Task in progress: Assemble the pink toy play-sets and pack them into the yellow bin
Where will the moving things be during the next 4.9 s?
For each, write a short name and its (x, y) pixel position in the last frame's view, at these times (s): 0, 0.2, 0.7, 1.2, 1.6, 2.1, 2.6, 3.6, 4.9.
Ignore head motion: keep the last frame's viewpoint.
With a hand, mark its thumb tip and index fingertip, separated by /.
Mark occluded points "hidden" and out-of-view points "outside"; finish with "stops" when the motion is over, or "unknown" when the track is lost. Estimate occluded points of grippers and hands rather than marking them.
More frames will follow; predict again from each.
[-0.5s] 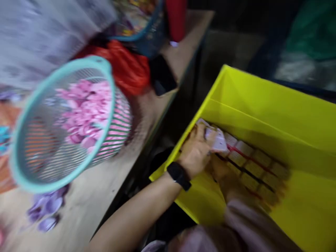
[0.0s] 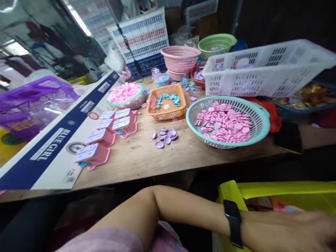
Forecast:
pink toy set with lilac lid: (254, 206) (217, 197) (117, 144) (116, 139) (116, 139) (122, 136) (122, 140) stops
pink toy set with lilac lid: hidden hidden (111, 173) (112, 161) (115, 158) (111, 160) stops

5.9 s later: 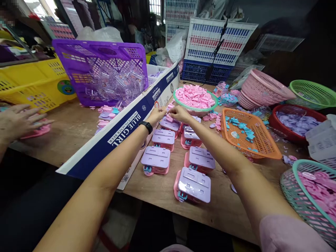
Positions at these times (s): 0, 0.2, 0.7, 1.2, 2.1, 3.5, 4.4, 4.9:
left hand: (167, 113)/(165, 115) (170, 115)/(165, 116) (168, 118)/(165, 115) (176, 107)/(177, 103) (196, 98)/(194, 98) (188, 113)/(187, 111) (193, 108)/(188, 107) unknown
right hand: (170, 115)/(168, 116) (169, 113)/(166, 114) (166, 115)/(163, 116) (199, 100)/(196, 98) (199, 103)/(203, 102) (189, 112)/(188, 114) (190, 113)/(189, 114) (192, 115)/(192, 120)

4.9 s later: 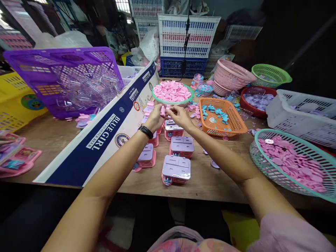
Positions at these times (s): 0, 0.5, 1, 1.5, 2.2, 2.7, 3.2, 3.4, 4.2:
small pink plastic clip: (163, 111) (171, 114) (170, 116) (170, 117) (172, 119) stops
small pink plastic clip: hidden hidden hidden hidden hidden hidden hidden (187, 120) (150, 131)
right hand: (166, 109)/(168, 113) (168, 117)/(173, 119) (171, 120)/(174, 122) (172, 121)/(175, 120) (187, 106)/(188, 108) (181, 116)/(184, 110) (187, 112)/(187, 105) (182, 125)/(180, 112) (158, 127)/(163, 124)

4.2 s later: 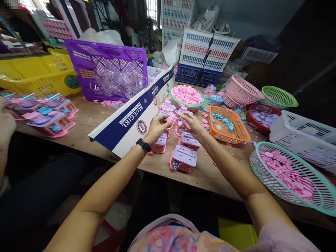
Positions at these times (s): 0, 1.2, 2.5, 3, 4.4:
small pink plastic clip: (171, 120) (158, 118) stops
left hand: (175, 123)/(174, 119) (158, 119)/(159, 116) (155, 130)/(151, 130) (157, 130)/(153, 127) (192, 132)/(186, 131)
right hand: (179, 117)/(181, 117) (161, 118)/(161, 119) (155, 130)/(156, 131) (171, 114)/(162, 119) (190, 132)/(189, 133)

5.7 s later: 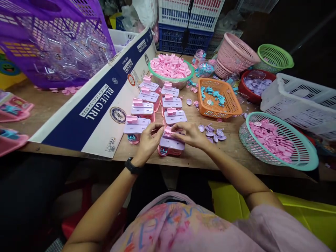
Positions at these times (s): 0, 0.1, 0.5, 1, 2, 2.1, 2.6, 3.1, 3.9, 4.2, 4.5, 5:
bunch of small blue plastic parts: hidden hidden hidden hidden (211, 89) (211, 89) (214, 95) (221, 94) (211, 101) (216, 89) (208, 84) (168, 71)
left hand: (166, 127)/(166, 127) (168, 129)/(167, 129) (171, 130)/(170, 130) (171, 131)/(171, 131) (186, 104)/(190, 100) (194, 97)/(198, 94) (203, 92)/(207, 88) (208, 97)/(211, 96) (212, 89)/(212, 87) (215, 84)/(212, 85) (208, 79)/(205, 80) (164, 73)/(163, 69)
right hand: (173, 134)/(173, 133) (172, 134)/(172, 133) (171, 134)/(170, 135) (175, 135)/(174, 138) (216, 90)/(217, 87) (213, 88)/(213, 85) (213, 99)/(211, 93) (222, 95)/(221, 90) (209, 104)/(212, 103) (212, 92)/(214, 93) (204, 87)/(203, 83) (167, 72)/(171, 73)

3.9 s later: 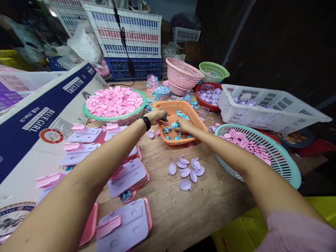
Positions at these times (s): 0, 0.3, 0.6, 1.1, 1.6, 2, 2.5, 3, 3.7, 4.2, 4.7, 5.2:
bunch of small blue plastic parts: (175, 125) (174, 116) (160, 117) (94, 120) (81, 120) (87, 125) (91, 125) (85, 122) (89, 122) (89, 124) (89, 125) (88, 127)
left hand: (170, 116)/(169, 113) (171, 111)/(168, 113) (157, 111)/(154, 113) (84, 128)/(84, 120) (72, 130)/(70, 124) (81, 133)/(82, 133) (77, 136)/(94, 131) (76, 138)/(95, 134) (78, 138)/(96, 131) (81, 133)/(91, 126) (72, 134)/(86, 126) (75, 140)/(93, 134)
right hand: (175, 130)/(178, 127) (170, 121)/(173, 120) (155, 123)/(154, 117) (91, 122)/(102, 120) (81, 124)/(86, 123) (91, 130)/(94, 128) (96, 130)/(97, 122) (96, 130)/(96, 126) (96, 128)/(94, 120) (95, 128)/(93, 119) (95, 128)/(93, 123) (92, 131)/(88, 124)

